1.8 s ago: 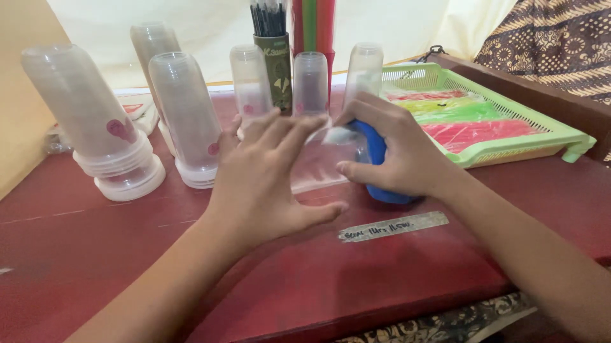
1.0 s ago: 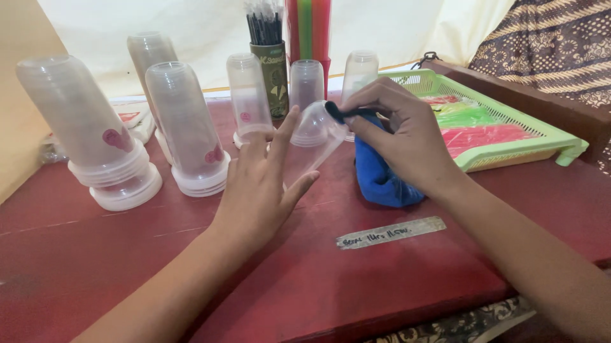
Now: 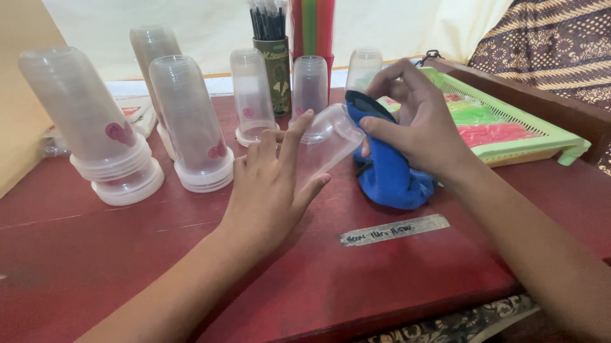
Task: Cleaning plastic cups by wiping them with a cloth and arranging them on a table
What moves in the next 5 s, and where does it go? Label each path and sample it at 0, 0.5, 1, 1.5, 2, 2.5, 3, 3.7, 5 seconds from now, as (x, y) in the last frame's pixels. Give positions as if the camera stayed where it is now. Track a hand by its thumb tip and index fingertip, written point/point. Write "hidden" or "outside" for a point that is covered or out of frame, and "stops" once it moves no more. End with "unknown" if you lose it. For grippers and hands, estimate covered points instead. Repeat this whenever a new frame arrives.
clear plastic cup: (322, 145) (324, 146) (321, 148) (332, 147) (326, 151) (309, 137) (326, 152) (268, 105) (301, 121)
blue cloth: (390, 164) (390, 165) (390, 167) (390, 166) (390, 166) (384, 169) (388, 167) (380, 155) (371, 152)
left hand: (326, 177)/(309, 114) (327, 179)/(313, 116) (324, 176)/(310, 115) (336, 180)/(321, 122) (329, 174)/(314, 114) (324, 159)/(291, 101) (328, 182)/(315, 115) (292, 132)/(248, 96) (299, 139)/(234, 86)
right hand: (359, 121)/(379, 93) (358, 108)/(355, 91) (359, 125)/(354, 110) (369, 107)/(359, 78) (361, 120)/(348, 108) (359, 116)/(354, 112) (361, 111)/(365, 98) (366, 103)/(376, 96) (355, 114)/(375, 110)

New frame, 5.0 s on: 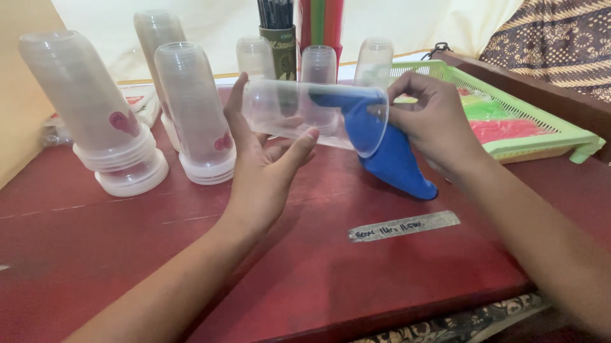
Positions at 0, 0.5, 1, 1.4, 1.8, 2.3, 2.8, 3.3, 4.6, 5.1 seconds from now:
clear plastic cup: (315, 114) (285, 96) (287, 95) (299, 98) (326, 122) (324, 127) (335, 107) (347, 130) (349, 133) (358, 137)
blue cloth: (384, 148) (356, 129) (347, 118) (336, 101) (343, 126) (337, 130) (347, 104) (334, 137) (330, 140) (335, 144)
left hand: (312, 133)/(245, 76) (286, 115)/(216, 80) (284, 112)/(214, 70) (298, 121)/(219, 62) (323, 140)/(254, 114) (312, 135)/(257, 120) (314, 142)/(288, 114) (316, 152)/(299, 128) (286, 119)/(294, 89) (310, 138)/(309, 117)
right hand: (368, 108)/(389, 104) (393, 126)/(367, 72) (373, 127)/(378, 109) (393, 105)/(388, 68) (359, 126)/(345, 101) (386, 138)/(383, 107) (399, 84)/(385, 72) (367, 134)/(366, 115) (363, 153)/(357, 114) (370, 150)/(374, 144)

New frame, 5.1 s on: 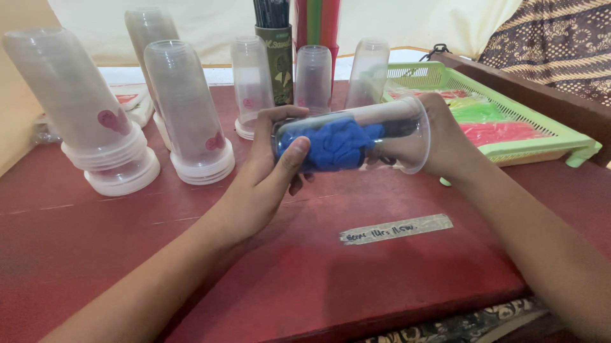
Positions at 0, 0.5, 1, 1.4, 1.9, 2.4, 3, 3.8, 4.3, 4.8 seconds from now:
clear plastic cup: (351, 139) (361, 143) (343, 137) (351, 141) (365, 135) (356, 133) (359, 132) (284, 101) (249, 85) (262, 88)
blue cloth: (329, 145) (341, 151) (330, 143) (333, 147) (341, 141) (337, 137) (341, 140) (431, 40) (382, 189) (348, 203)
left hand: (301, 140)/(302, 118) (326, 173)/(332, 129) (283, 123)/(305, 134) (300, 143)/(301, 139) (326, 168)/(304, 115) (329, 181)/(303, 90) (310, 154)/(316, 120) (291, 162)/(265, 112) (279, 131)/(259, 102) (291, 135)/(259, 99)
right hand: (364, 152)/(369, 145) (367, 138)/(383, 139) (358, 168)/(351, 115) (350, 168)/(346, 124) (366, 151)/(376, 133) (360, 143)/(347, 105) (368, 144)/(370, 123) (512, 9)/(509, 36) (386, 139)/(397, 153) (325, 206)/(316, 149)

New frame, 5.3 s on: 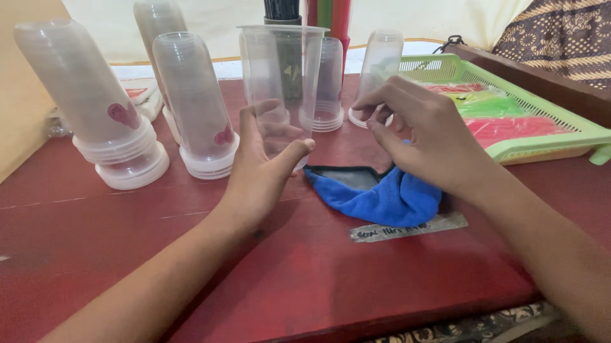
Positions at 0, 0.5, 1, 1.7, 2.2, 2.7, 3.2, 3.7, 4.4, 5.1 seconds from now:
clear plastic cup: (281, 93) (279, 93) (275, 95) (275, 96) (272, 96) (276, 96) (302, 97) (326, 117) (306, 124) (257, 105)
blue cloth: (380, 197) (380, 197) (380, 197) (380, 197) (380, 197) (380, 197) (373, 177) (390, 174) (390, 180) (377, 206)
left hand: (310, 142)/(279, 106) (306, 140)/(276, 106) (303, 140)/(272, 108) (303, 140)/(273, 109) (302, 139)/(270, 107) (299, 131)/(270, 107) (308, 136)/(273, 106) (315, 160)/(298, 117) (320, 136)/(300, 86) (232, 76)/(223, 14)
right hand: (372, 118)/(359, 116) (368, 137)/(346, 129) (349, 148)/(337, 145) (354, 154)/(338, 148) (356, 164)/(337, 155) (345, 169)/(336, 161) (349, 143)/(356, 124) (366, 124)/(372, 107) (372, 120)/(355, 122) (338, 201)/(305, 128)

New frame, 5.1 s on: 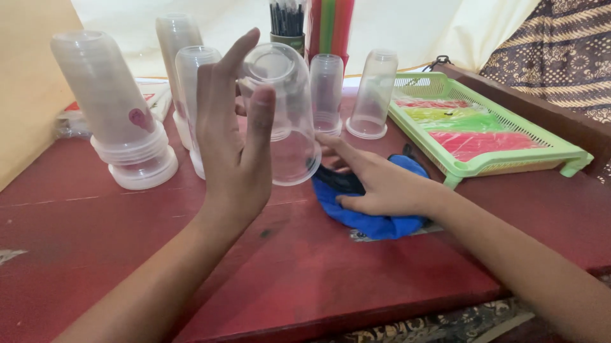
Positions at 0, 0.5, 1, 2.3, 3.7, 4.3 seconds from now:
clear plastic cup: (280, 112) (298, 73) (283, 113) (282, 92) (264, 92) (255, 92)
blue cloth: (374, 208) (331, 208) stops
left hand: (265, 88)/(253, 34) (294, 150)/(283, 151) (327, 211)/(319, 195) (327, 207)/(323, 193) (331, 213)/(335, 189) (334, 212)/(326, 190)
right hand: (340, 202)/(311, 134) (286, 119)/(306, 76) (274, 152)/(300, 110) (270, 131)/(297, 86) (251, 127)/(279, 78) (247, 59)/(251, 27)

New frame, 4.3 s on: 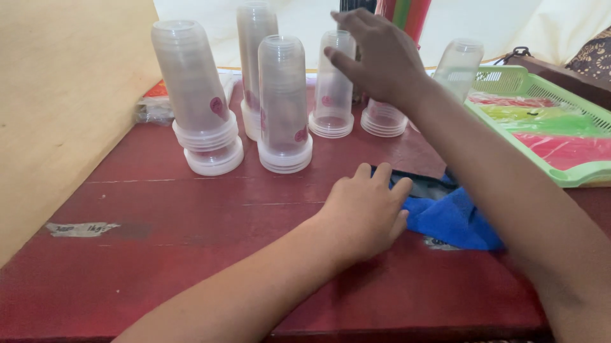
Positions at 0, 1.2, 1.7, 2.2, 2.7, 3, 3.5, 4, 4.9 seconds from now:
tall stack of plastic cups with pink logo: (254, 59) (254, 59) (256, 63) (299, 2) (383, 51) (446, 87) (427, 155) (428, 166) (425, 166)
left hand: (407, 214)/(399, 190) (300, 107)/(251, 112) (300, 140)/(269, 160) (304, 147)/(266, 155) (393, 115)/(340, 41) (412, 161)/(373, 80) (396, 197)/(390, 124) (383, 179)/(412, 133) (394, 213)/(392, 134)
right hand: (327, 50)/(333, 15) outside (246, 18)/(277, 11) outside unknown

